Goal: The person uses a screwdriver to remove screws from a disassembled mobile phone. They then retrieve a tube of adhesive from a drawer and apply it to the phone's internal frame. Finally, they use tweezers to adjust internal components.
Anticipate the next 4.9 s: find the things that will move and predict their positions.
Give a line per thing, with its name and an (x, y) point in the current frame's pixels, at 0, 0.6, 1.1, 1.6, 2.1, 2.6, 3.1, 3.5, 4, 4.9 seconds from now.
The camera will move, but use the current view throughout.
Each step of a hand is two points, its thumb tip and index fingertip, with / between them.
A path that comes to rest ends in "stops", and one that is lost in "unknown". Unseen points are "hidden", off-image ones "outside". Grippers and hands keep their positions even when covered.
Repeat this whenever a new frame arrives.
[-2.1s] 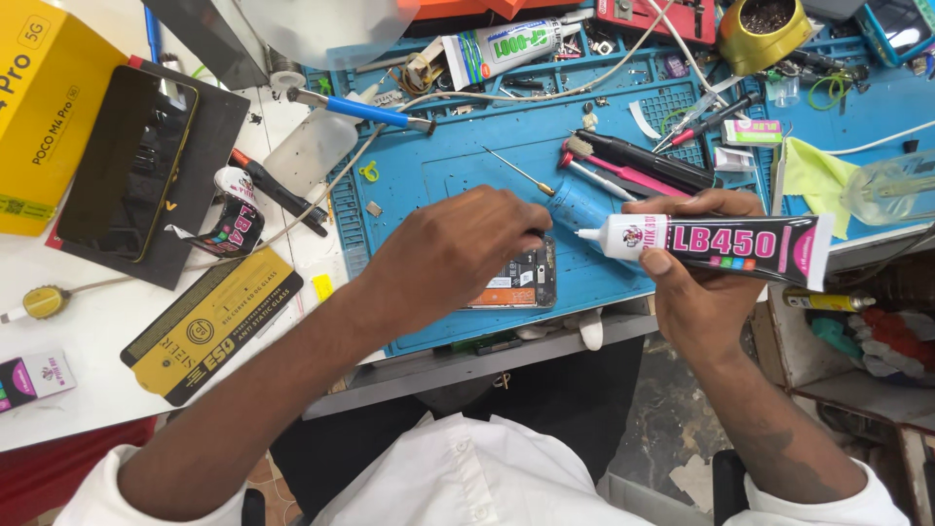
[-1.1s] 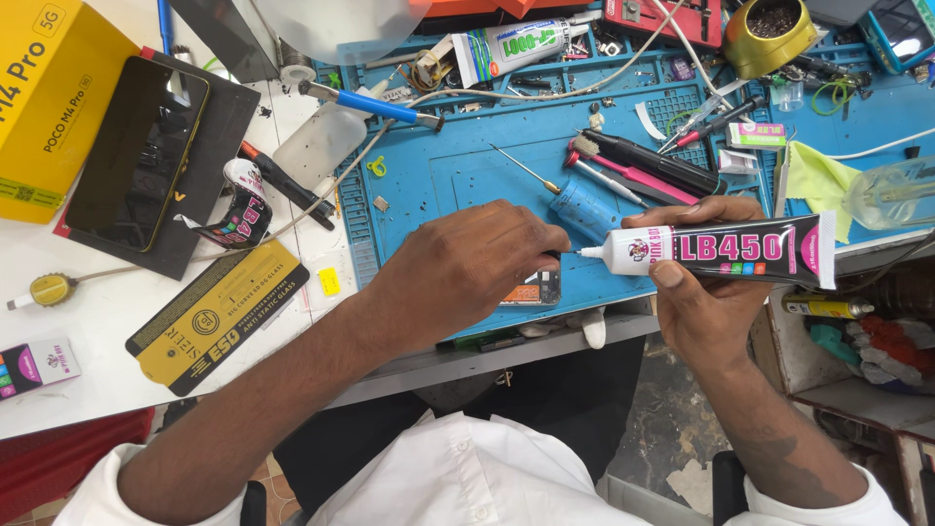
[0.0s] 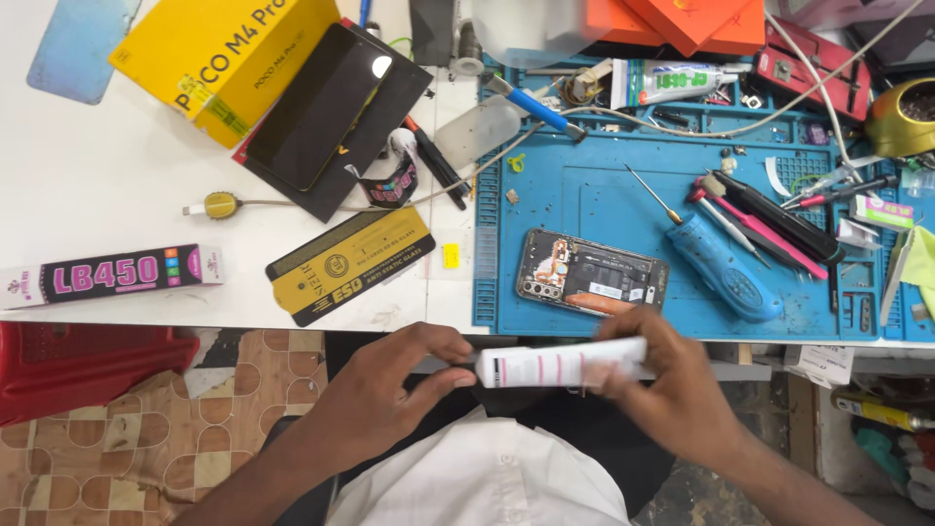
black and pink LB450 adhesive tube: (562, 364) (518, 386) (446, 375) (314, 240) (336, 237) (326, 243) stops
small black nozzle cap: (466, 367) (416, 398) hidden hidden hidden (267, 302) stops
black tweezers: hidden hidden hidden hidden hidden (772, 246) (709, 321) (643, 400) (629, 309) (613, 313)
left hand: (467, 379)/(457, 344) (417, 419)/(423, 375) (366, 411)/(401, 358) (289, 298)/(275, 265) (365, 301)/(347, 297) (559, 402)/(549, 367) (579, 400)/(580, 334) (577, 424)/(574, 409) (542, 379)/(531, 333) (541, 382)/(530, 337)
right hand: (585, 392)/(600, 333) (545, 347)/(580, 416) (503, 314)/(514, 397) (745, 250)/(744, 248) (814, 209)/(821, 209) (784, 262)/(797, 251) (766, 355)/(745, 343) (627, 421)/(592, 387) (580, 309)/(581, 296) (561, 310)/(559, 296)

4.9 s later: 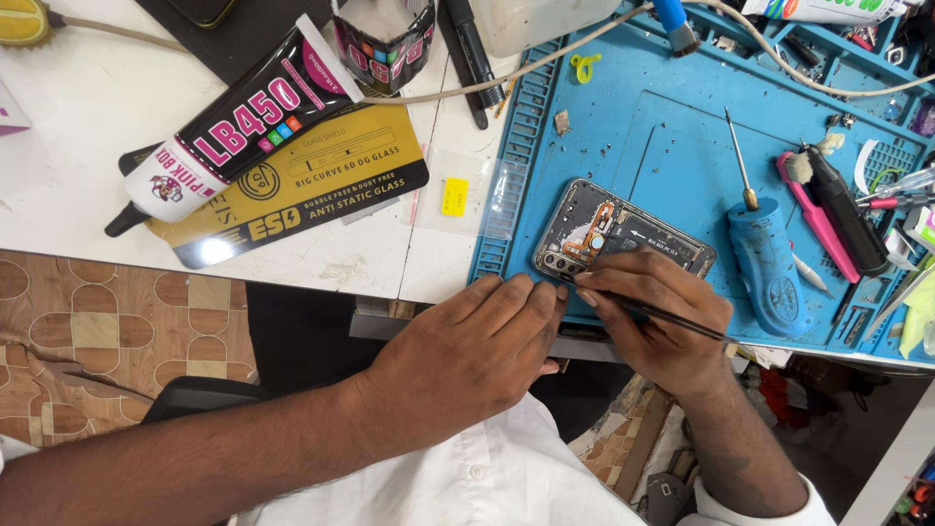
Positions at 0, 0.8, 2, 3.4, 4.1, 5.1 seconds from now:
black tweezers: (657, 313) (734, 277) (712, 299) (726, 319) (697, 302) (657, 298)
left hand: (544, 375)/(538, 315) (544, 374)/(553, 299) (579, 301)/(676, 200) (565, 372)/(564, 281) (585, 370)/(592, 286) (570, 359)/(573, 284)
right hand: (584, 287)/(591, 273) (650, 271)/(653, 264) (707, 277)/(702, 250) (713, 295)/(683, 256) (676, 286)/(688, 255) (610, 294)/(616, 280)

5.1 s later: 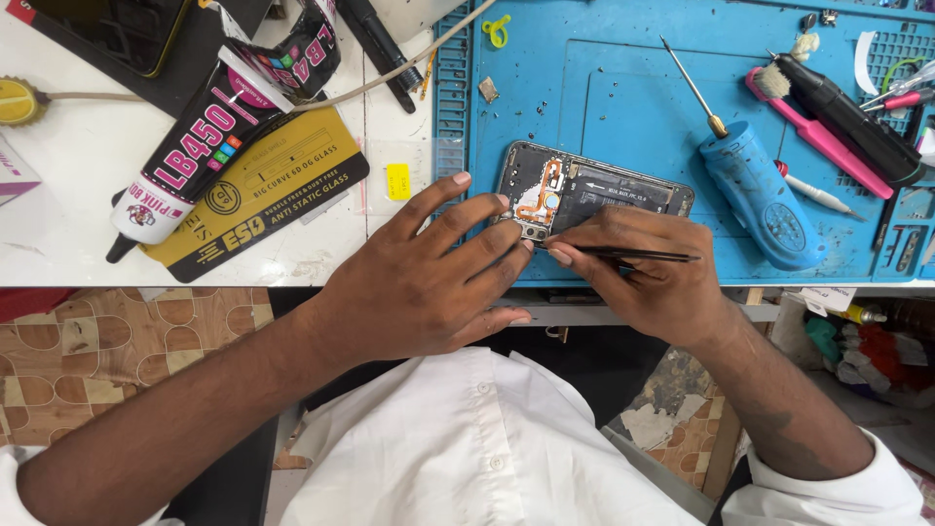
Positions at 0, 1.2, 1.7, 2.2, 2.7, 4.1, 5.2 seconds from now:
black tweezers: (621, 253) hidden (856, 211) (849, 217) (843, 224) stops
slim silver screwdriver with red cap: (818, 194) (818, 194) (818, 194) (816, 207) outside (846, 141) (763, 172)
screwdriver with thick blue handle: (757, 190) (757, 190) (757, 190) (757, 190) (757, 190) (791, 108) (783, 140)
left hand: (524, 325)/(514, 250) (502, 279)/(454, 277) (511, 267)/(509, 251) (480, 258)/(453, 275) (499, 251)/(508, 191) (550, 249)/(561, 117) (553, 256)/(572, 123)
right hand: (558, 254)/(560, 239) (825, 178)/(859, 176) (902, 238)/outside (843, 242)/(837, 200) outside (827, 136)/outside (740, 182)/(836, 160)

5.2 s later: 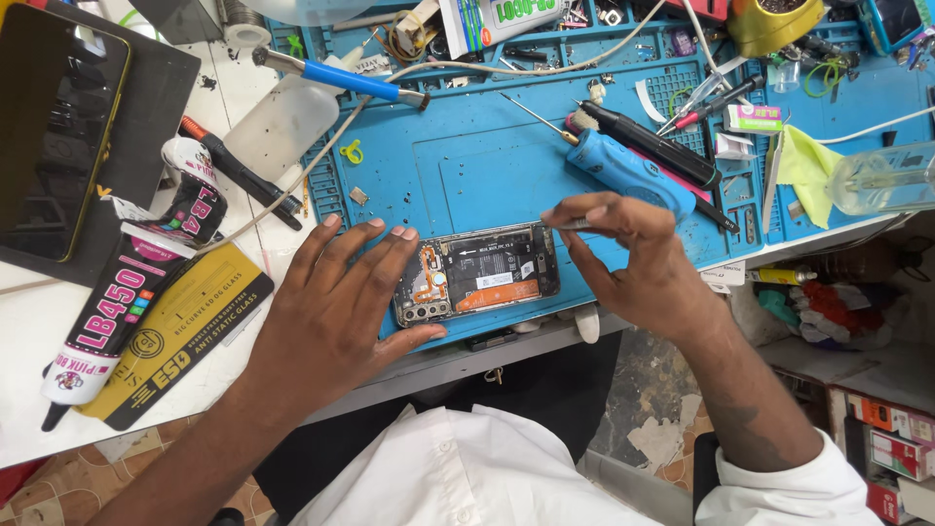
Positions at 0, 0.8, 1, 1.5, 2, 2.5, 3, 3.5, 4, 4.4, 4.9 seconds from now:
slim silver screwdriver with red cap: (581, 222) (592, 212) (605, 216) (581, 248) (543, 197) (591, 271) (613, 280) (613, 272) (609, 271) (606, 273) (603, 265)
left hand: (440, 339)/(408, 237) (447, 349)/(410, 244) (448, 355)/(410, 248) outside/(610, 507) outside outside (520, 360)/(550, 319) (508, 350)/(542, 295) (514, 346)/(542, 288) (511, 343)/(542, 284) (500, 336)/(542, 281)
right hand: (566, 236)/(605, 211) (571, 227)/(601, 200) (577, 236)/(611, 200) (579, 274)/(598, 246) (526, 226)/(531, 188) (570, 299)/(590, 260) (607, 286)/(646, 261) (599, 273)/(640, 254) (600, 273)/(640, 255) (589, 279)/(622, 261) (584, 291)/(610, 260)

